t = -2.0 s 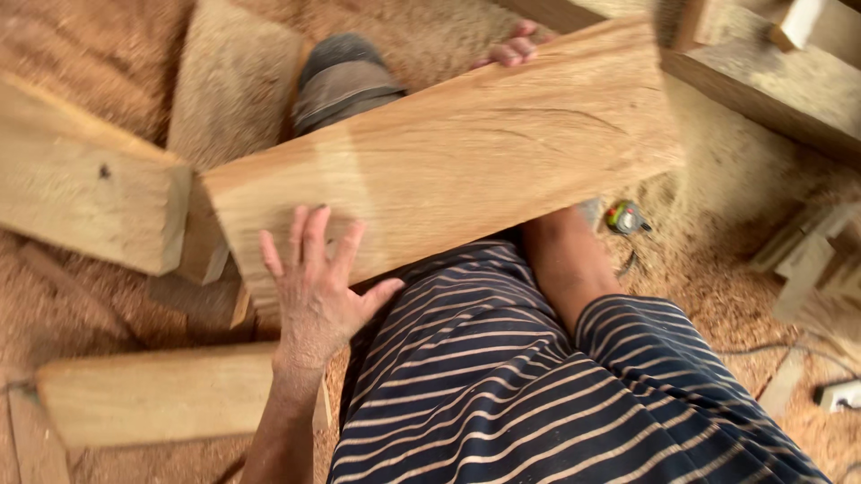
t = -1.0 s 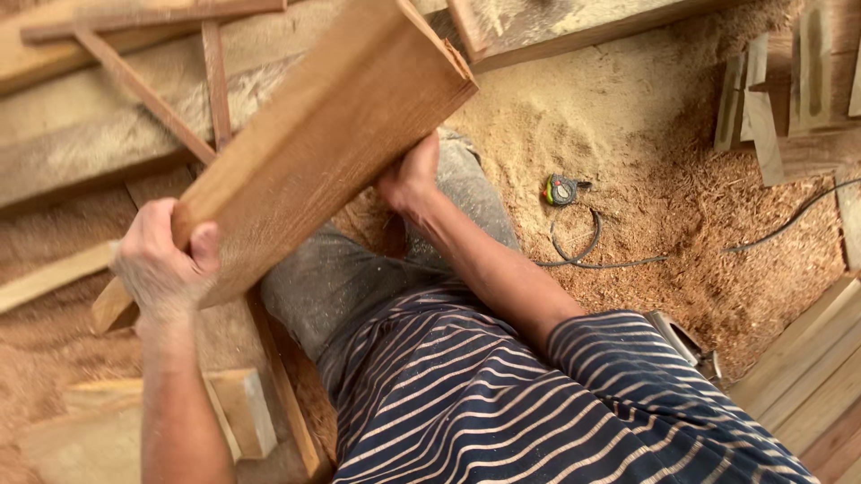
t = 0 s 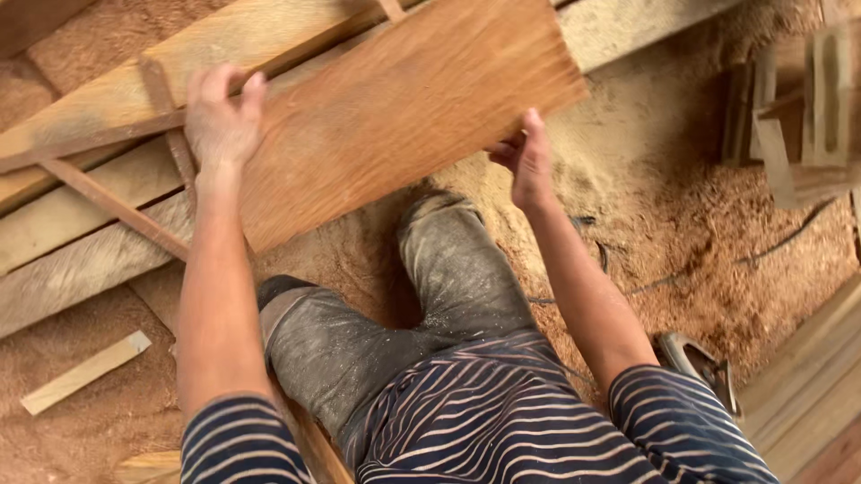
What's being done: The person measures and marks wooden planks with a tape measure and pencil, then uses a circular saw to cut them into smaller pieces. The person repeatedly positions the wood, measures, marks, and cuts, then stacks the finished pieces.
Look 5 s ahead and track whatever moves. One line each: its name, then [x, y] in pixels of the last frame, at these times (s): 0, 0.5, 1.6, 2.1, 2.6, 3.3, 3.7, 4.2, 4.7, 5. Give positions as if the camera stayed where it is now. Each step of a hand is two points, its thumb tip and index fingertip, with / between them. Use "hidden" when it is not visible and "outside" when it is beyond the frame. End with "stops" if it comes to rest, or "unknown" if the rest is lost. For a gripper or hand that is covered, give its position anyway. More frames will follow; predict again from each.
triangular wooden saw guide: [128, 161] [133, 159] [458, 104] [459, 103] [417, 112] [412, 106] [428, 102] [445, 89] [439, 111] [435, 116]
red and grey circular saw: [696, 370] [696, 370] [696, 370] [696, 370] [696, 370] [681, 377] [716, 415] [722, 297] [637, 199] [591, 172]
black and yellow-green tape measure: [573, 220] [573, 220] [573, 220] [573, 220] [570, 228] [563, 236] stops
left hand: [259, 84]/[242, 81] [184, 238]/[192, 249] [409, 205]/[386, 144] [414, 193]/[399, 137] [395, 204]/[360, 144] [380, 195]/[348, 137] [383, 170]/[362, 120] [384, 121]/[369, 105] [401, 100]/[380, 101] [404, 100]/[383, 102]
right hand: [533, 116]/[502, 126] [550, 87]/[576, 58] [543, 111]/[527, 123] [533, 105]/[531, 132] [553, 234]/[563, 243] [602, 354]/[618, 334] [707, 369]/[718, 361] [679, 301]/[711, 270] [578, 236]/[600, 197] [555, 228]/[570, 189]

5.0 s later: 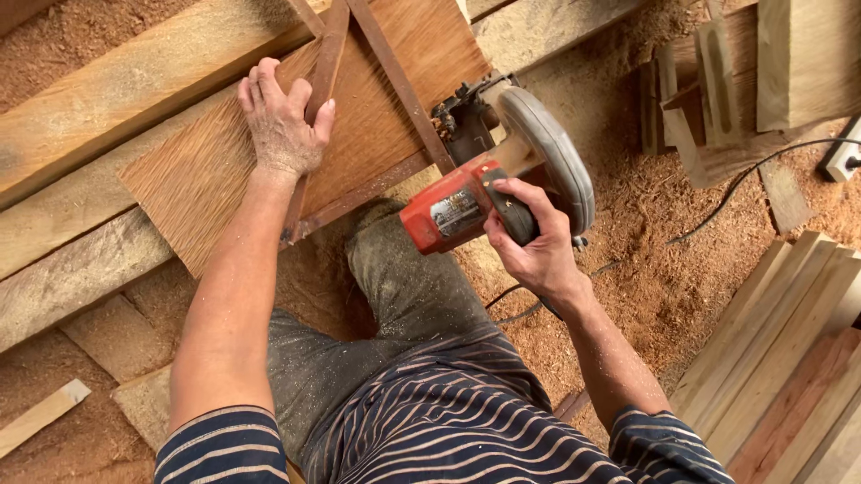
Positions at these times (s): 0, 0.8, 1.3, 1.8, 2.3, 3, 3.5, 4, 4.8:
red and grey circular saw: [500, 172] [478, 146] [461, 125] [444, 108] [426, 84] [411, 59] [392, 43] [373, 28] outside
right hand: [489, 222]/[497, 182] [482, 211]/[492, 172] [474, 192]/[480, 152] [463, 171]/[470, 129] [450, 147]/[454, 106] [436, 121]/[438, 81] [424, 104]/[426, 61] [408, 82]/[413, 47] [390, 43]/[394, 2]

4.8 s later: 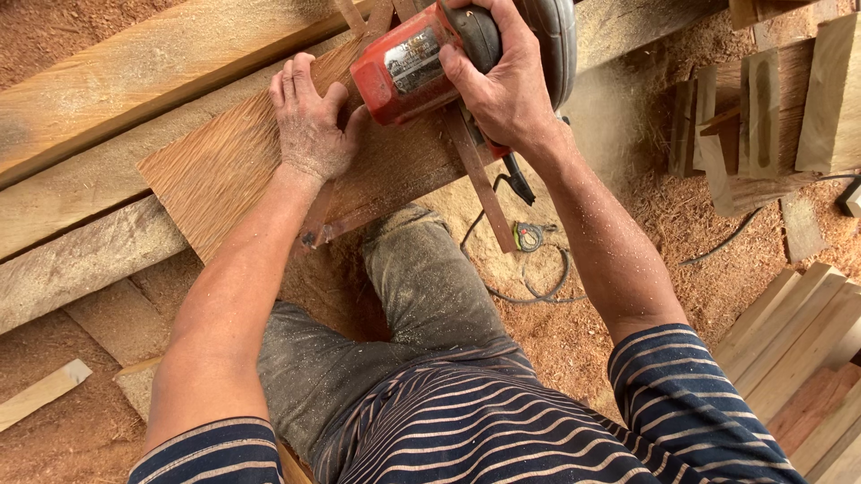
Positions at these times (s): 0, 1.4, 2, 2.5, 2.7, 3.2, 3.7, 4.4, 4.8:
wide reddish-brown wooden plank: [332, 105] [332, 105] [332, 105] [332, 105] [332, 105] [324, 105] [311, 270] [195, 143] [301, 138]
triangular wooden saw guide: [386, 124] [382, 91] [396, 88] [167, 284] [114, 404] [150, 423] [178, 434] stops
red and grey circular saw: [471, 47] [738, 327] [669, 348] [653, 351] stops
left hand: [369, 103]/[338, 104] [332, 88]/[314, 82] [339, 97]/[314, 96] [138, 346]/[126, 344] [113, 452]/[120, 463] [174, 421]/[148, 435] [208, 305]/[251, 242] [48, 122]/[9, 49] [292, 82]/[243, 42]
right hand: [441, 55]/[451, 11] [689, 290]/[711, 265] [596, 316]/[612, 304] [534, 250]/[540, 233] [544, 123]/[549, 99] [530, 87]/[536, 86] [433, 432]/[475, 382] [417, 237]/[400, 150] [372, 211]/[374, 181]

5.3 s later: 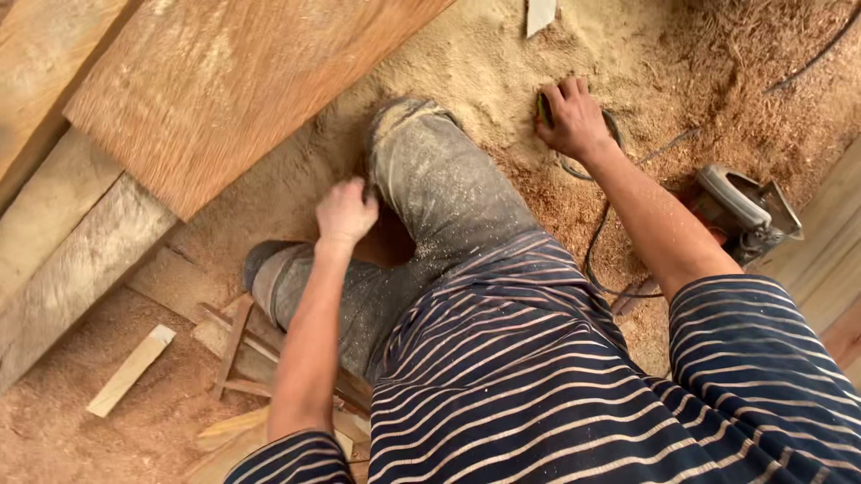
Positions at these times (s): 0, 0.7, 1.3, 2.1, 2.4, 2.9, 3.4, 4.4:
black and yellow-green tape measure: [548, 110] [409, 135] [329, 181] outside outside outside outside outside
dark pencil: [366, 188] [331, 190] [311, 158] [94, 128] [120, 135] [134, 150] [98, 165] [314, 86]
left hand: [372, 194]/[364, 190] [350, 184]/[344, 199] [335, 177]/[330, 184] [116, 146]/[132, 161] [132, 149]/[151, 163] [143, 159]/[155, 171] [102, 171]/[130, 175] [334, 59]/[340, 58]
right hand: [540, 118]/[546, 85] [413, 145]/[400, 118] [334, 193]/[310, 155] outside outside outside outside outside

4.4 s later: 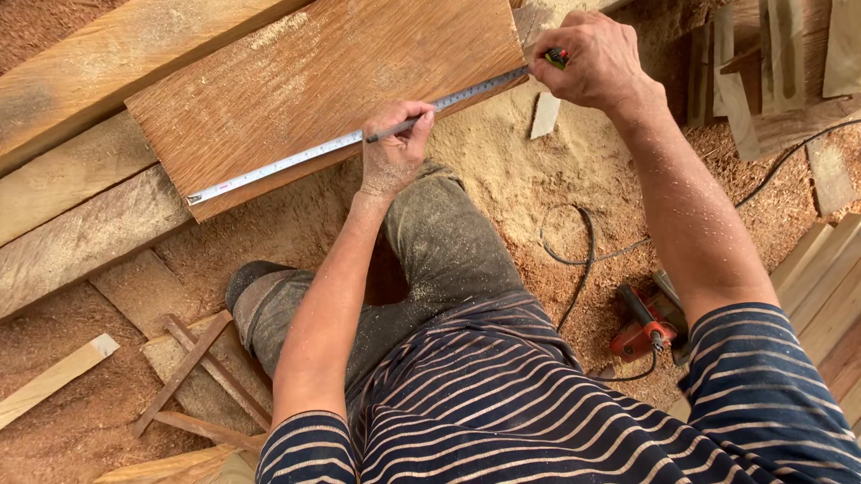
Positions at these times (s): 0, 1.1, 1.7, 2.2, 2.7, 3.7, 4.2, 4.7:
wide reddish-brown wooden plank: [330, 81] [330, 81] [330, 81] [330, 81] [330, 81] [330, 81] [315, 72] [337, 33]
black and yellow-green tape measure: [556, 56] [541, 52] [541, 60] [542, 59] [541, 58] [518, 149] [526, 177] [526, 177]
dark pencil: [393, 129] [396, 126] [400, 123] [399, 124] [398, 127] [344, 178] stops
left hand: [430, 112]/[432, 112] [428, 105]/[433, 108] [430, 101]/[432, 105] [432, 104]/[433, 110] [433, 107]/[434, 117] [255, 221]/[239, 212] [204, 197]/[208, 201] [243, 180]/[246, 189]
right hand: [535, 63]/[540, 53] [526, 56]/[535, 51] [528, 62]/[533, 59] [529, 64]/[533, 62] [528, 64]/[532, 61] [500, 161]/[503, 168] [518, 65]/[499, 71] outside

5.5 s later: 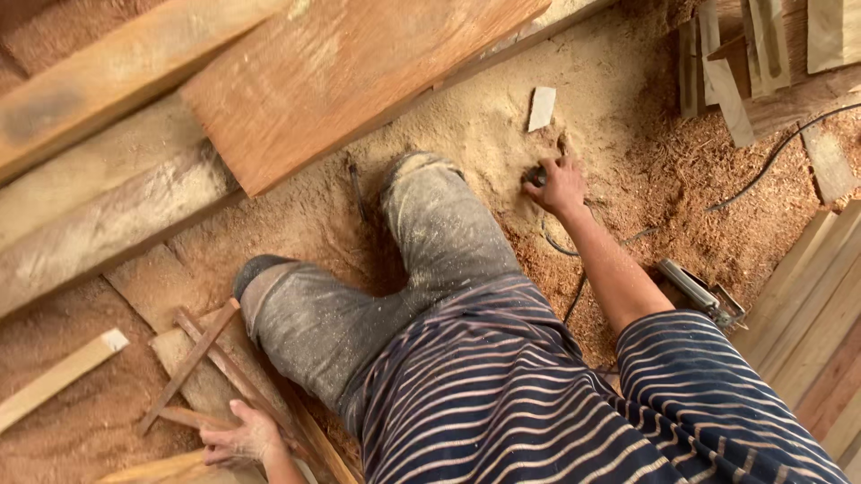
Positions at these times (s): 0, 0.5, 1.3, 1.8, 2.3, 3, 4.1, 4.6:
triangular wooden saw guide: [209, 383] [216, 377] [436, 84] [444, 78] [456, 69] [438, 75] [425, 90] [398, 88]
red and grey circular saw: [700, 296] [700, 296] [700, 296] [700, 296] [700, 296] [700, 296] [711, 309] [736, 320]
black and yellow-green tape measure: [535, 177] [524, 217] [549, 208] stops
left hand: [236, 399]/[201, 428] [258, 429]/[263, 430] [342, 179]/[314, 153] [357, 195]/[328, 148] [361, 193]/[329, 146] [336, 157]/[305, 128] [328, 84]/[312, 95] [323, 99]/[313, 104]
right hand: [530, 185]/[544, 159] [508, 190]/[516, 176] [476, 111]/[469, 125] [461, 101]/[474, 126] [461, 102]/[468, 129] [462, 101]/[470, 127] [632, 302]/[656, 286] [703, 298]/[715, 286]

